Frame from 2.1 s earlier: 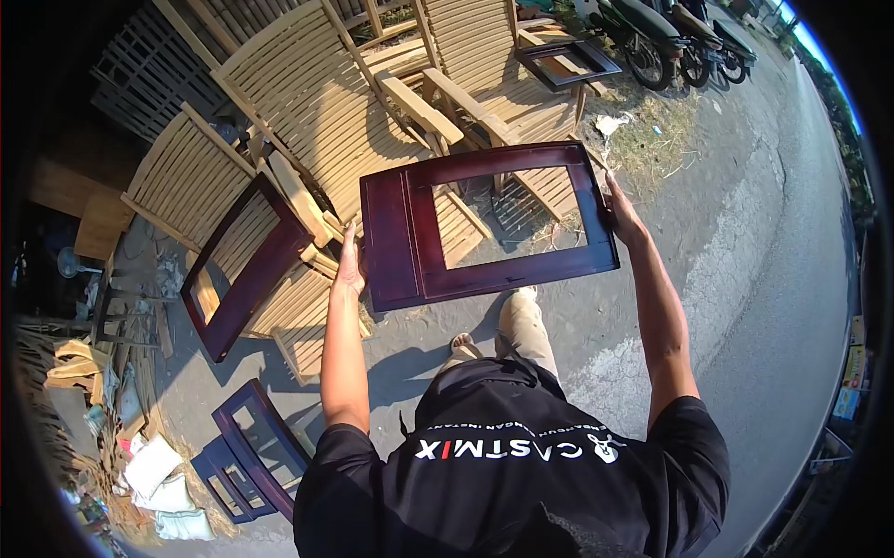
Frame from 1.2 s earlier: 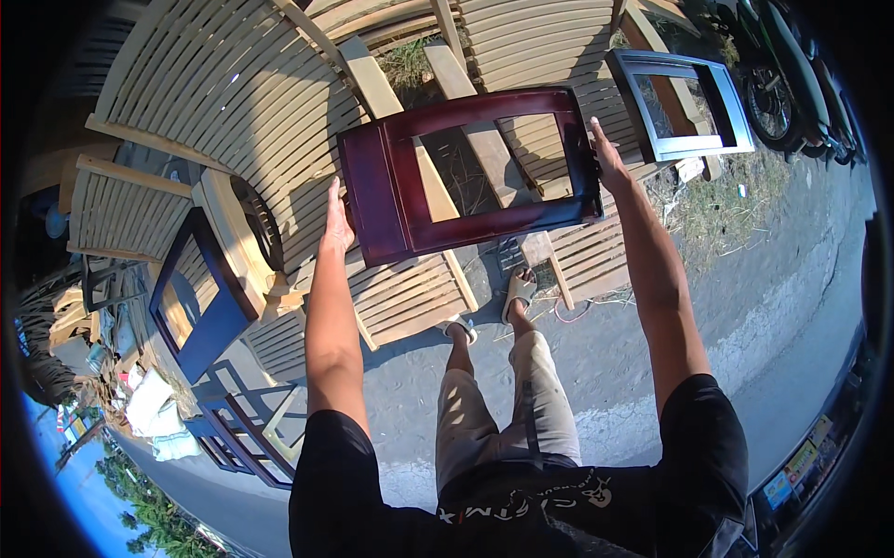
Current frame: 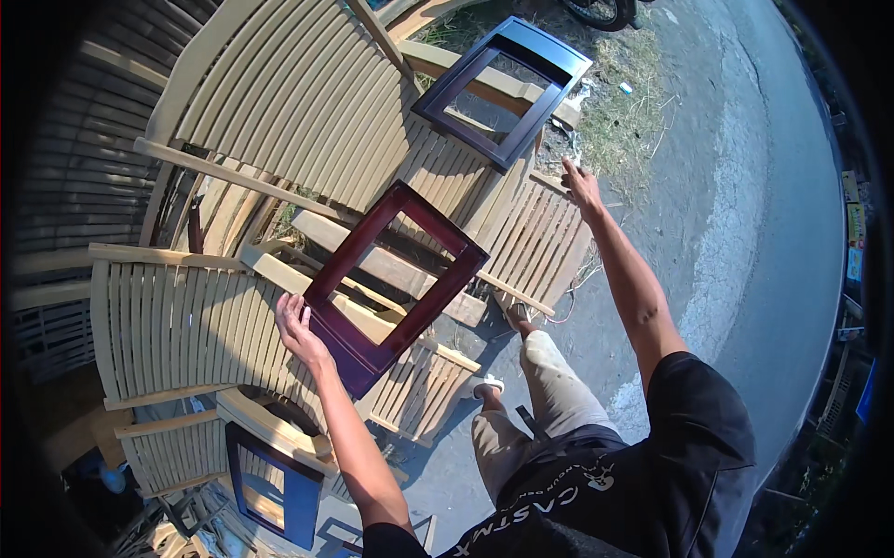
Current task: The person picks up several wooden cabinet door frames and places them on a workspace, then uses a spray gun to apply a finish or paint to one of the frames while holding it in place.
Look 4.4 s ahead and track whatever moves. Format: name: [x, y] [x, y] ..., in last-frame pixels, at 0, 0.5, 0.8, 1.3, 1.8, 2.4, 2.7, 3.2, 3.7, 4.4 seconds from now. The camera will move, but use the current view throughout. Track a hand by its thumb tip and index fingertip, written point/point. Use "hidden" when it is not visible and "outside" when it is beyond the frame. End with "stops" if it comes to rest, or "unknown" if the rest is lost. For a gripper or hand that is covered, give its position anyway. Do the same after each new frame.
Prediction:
glossy maroon cabinet door frame: [391, 286] [354, 320] stops
scuffed maroon cabinet door frame: [503, 91] [498, 91] [521, 79] outside outside outside outside outside outside outside
left hand: [285, 309]/[284, 295] [450, 131]/[437, 135] [458, 122]/[447, 129] outside outside outside outside outside outside outside
right hand: [563, 161]/[565, 172] [524, 106]/[525, 122] [542, 99]/[548, 106] [755, 148]/[791, 143] unknown

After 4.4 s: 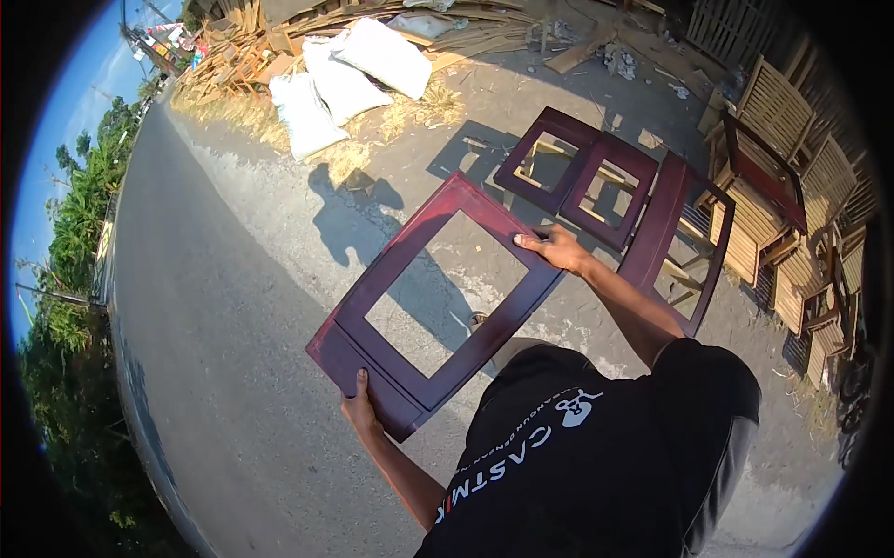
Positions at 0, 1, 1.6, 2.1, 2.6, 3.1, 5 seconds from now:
scuffed maroon cabinet door frame: [436, 304] [447, 63] [526, 0] outside outside stops
left hand: [363, 371]/[355, 375] [403, 60]/[405, 59] outside outside outside outside [689, 19]/[688, 16]
right hand: [518, 240]/[525, 239] [513, 92]/[518, 111] [578, 24]/[578, 38] [602, 13]/[603, 20] [594, 3]/[593, 8] [590, 2]/[590, 10] [709, 81]/[707, 86]

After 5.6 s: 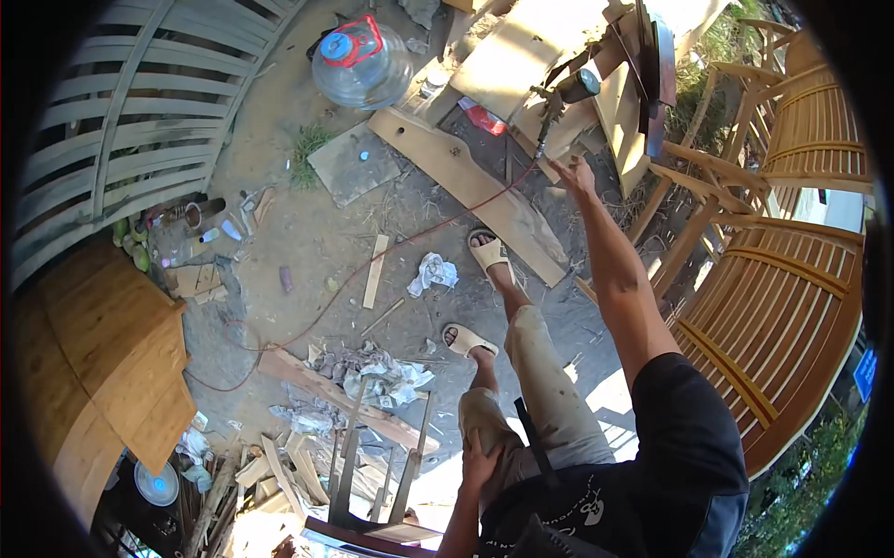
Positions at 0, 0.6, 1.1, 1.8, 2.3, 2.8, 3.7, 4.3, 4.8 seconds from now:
metal spray gun with paint cup: [562, 98] [553, 102] [298, 407] outside outside outside outside [296, 538] [236, 535]
round paint cup lid: [590, 81] [584, 86] [267, 398] outside outside outside outside [297, 543] [235, 551]
orange air hose: [356, 272] [357, 254] [219, 439] outside [200, 555] outside [218, 532] [221, 494] [206, 495]
left hand: [502, 446]/[473, 427] [474, 404]/[461, 393] [305, 401]/[221, 382] [225, 528]/[214, 530] [202, 536]/[211, 546] [204, 534]/[221, 551] [243, 554]/outside [282, 461]/[277, 458] [226, 471]/[225, 470]
right hand: [548, 161]/[573, 157] [537, 117]/[543, 117] [367, 390]/[348, 378] [232, 557]/[202, 549] outside outside [265, 526]/[267, 517] [290, 526]/[287, 514] [241, 524]/[243, 511]

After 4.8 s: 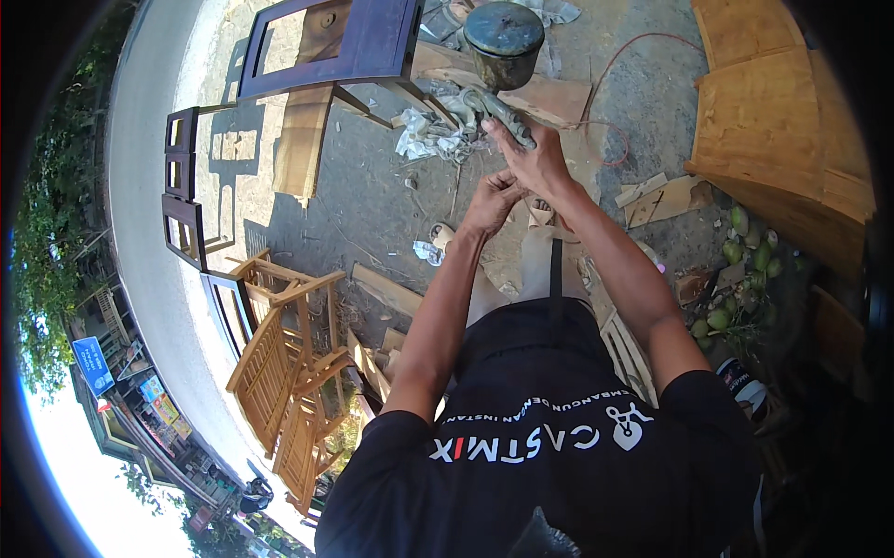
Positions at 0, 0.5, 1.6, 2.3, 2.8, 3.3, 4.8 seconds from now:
metal spray gun with paint cup: [500, 86] [490, 70] [504, 20] outside outside [435, 87] [295, 123]
round paint cup lid: [503, 27] [480, 10] outside outside outside [441, 24] [286, 80]
orange air hose: [592, 95] [606, 68] [583, 76] [590, 121] [535, 108] [402, 187] [326, 161]
left hand: [529, 185]/[536, 174] [541, 168]/[546, 155] [471, 315]/[485, 322] [466, 314]/[482, 322] [450, 295]/[467, 308] [376, 273]/[391, 280] [325, 272]/[335, 275]
right hand: [487, 127]/[498, 123] [491, 104]/[495, 96] [498, 41]/[513, 68] outside/[513, 9] [499, 24]/[513, 44] [413, 128]/[434, 127] [285, 151]/[309, 153]

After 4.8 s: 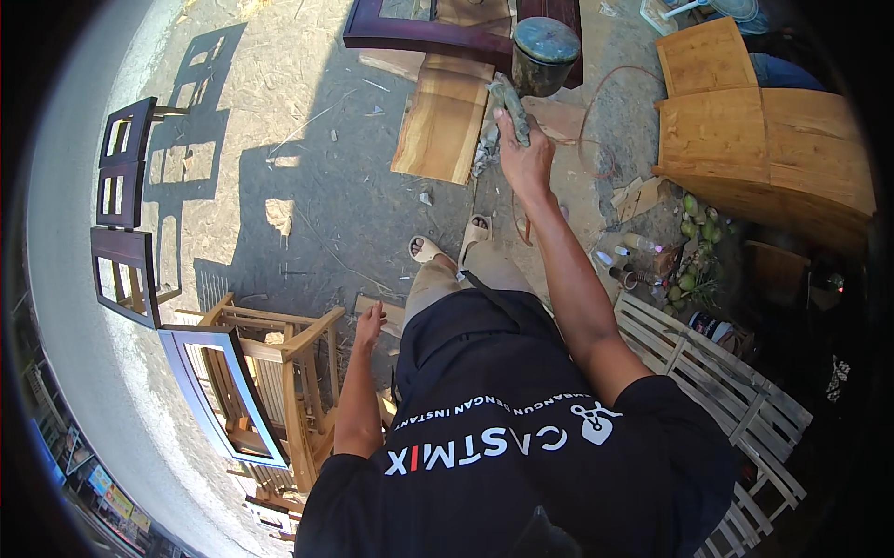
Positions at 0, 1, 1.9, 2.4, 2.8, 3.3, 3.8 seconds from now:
metal spray gun with paint cup: [522, 86] [469, 93] [404, 22] outside outside outside outside
round paint cup lid: [546, 39] [506, 52] outside outside outside outside hidden
orange air hose: [581, 139] [549, 123] [525, 73] [481, 70] [466, 57] [469, 79] [489, 68]
left hand: [378, 300]/[380, 305] [293, 264]/[300, 270] [296, 245]/[303, 253] [312, 253]/[324, 265] [263, 222]/[271, 231] [275, 200]/[282, 212] [281, 231]/[289, 243]
right hand: [499, 113]/[509, 125] [437, 118]/[445, 129] [385, 53]/[403, 62] outside outside [422, 7]/[438, 29] outside

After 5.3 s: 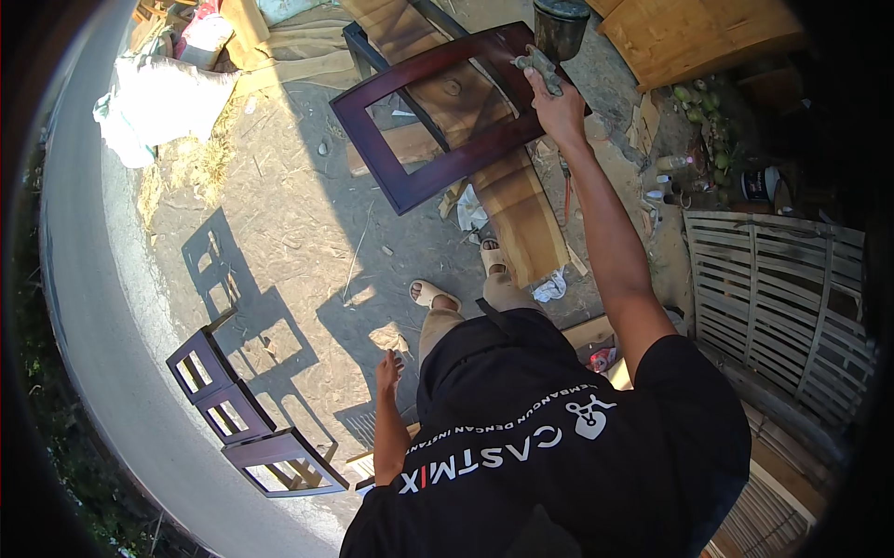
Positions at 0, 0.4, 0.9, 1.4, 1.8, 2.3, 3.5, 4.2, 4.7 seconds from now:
metal spray gun with paint cup: [548, 53] [554, 52] [426, 88] [443, 55] [536, 31] [535, 34] [530, 37] [643, 117] [621, 71]
round paint cup lid: [563, 6] [568, 3] [419, 31] [449, 2] outside outside hidden [665, 70] [629, 25]
orange air hose: [567, 202] [578, 195] [567, 188] [556, 182] [548, 176] [562, 169] hidden [573, 234] [603, 198]
left hand: [388, 347]/[395, 352] [392, 333]/[397, 337] [357, 325]/[363, 330] [324, 289]/[332, 297] [338, 299]/[344, 306] [349, 294]/[355, 302] [338, 294]/[345, 302] [343, 280]/[348, 290] [371, 295]/[373, 304]
right hand: [527, 70]/[538, 87] [536, 70]/[545, 84] [419, 126]/[427, 125] [427, 85]/[441, 86] [513, 41]/[528, 58] [516, 51]/[527, 70] [508, 53]/[523, 68] [622, 124]/[624, 149] [607, 91]/[613, 103]

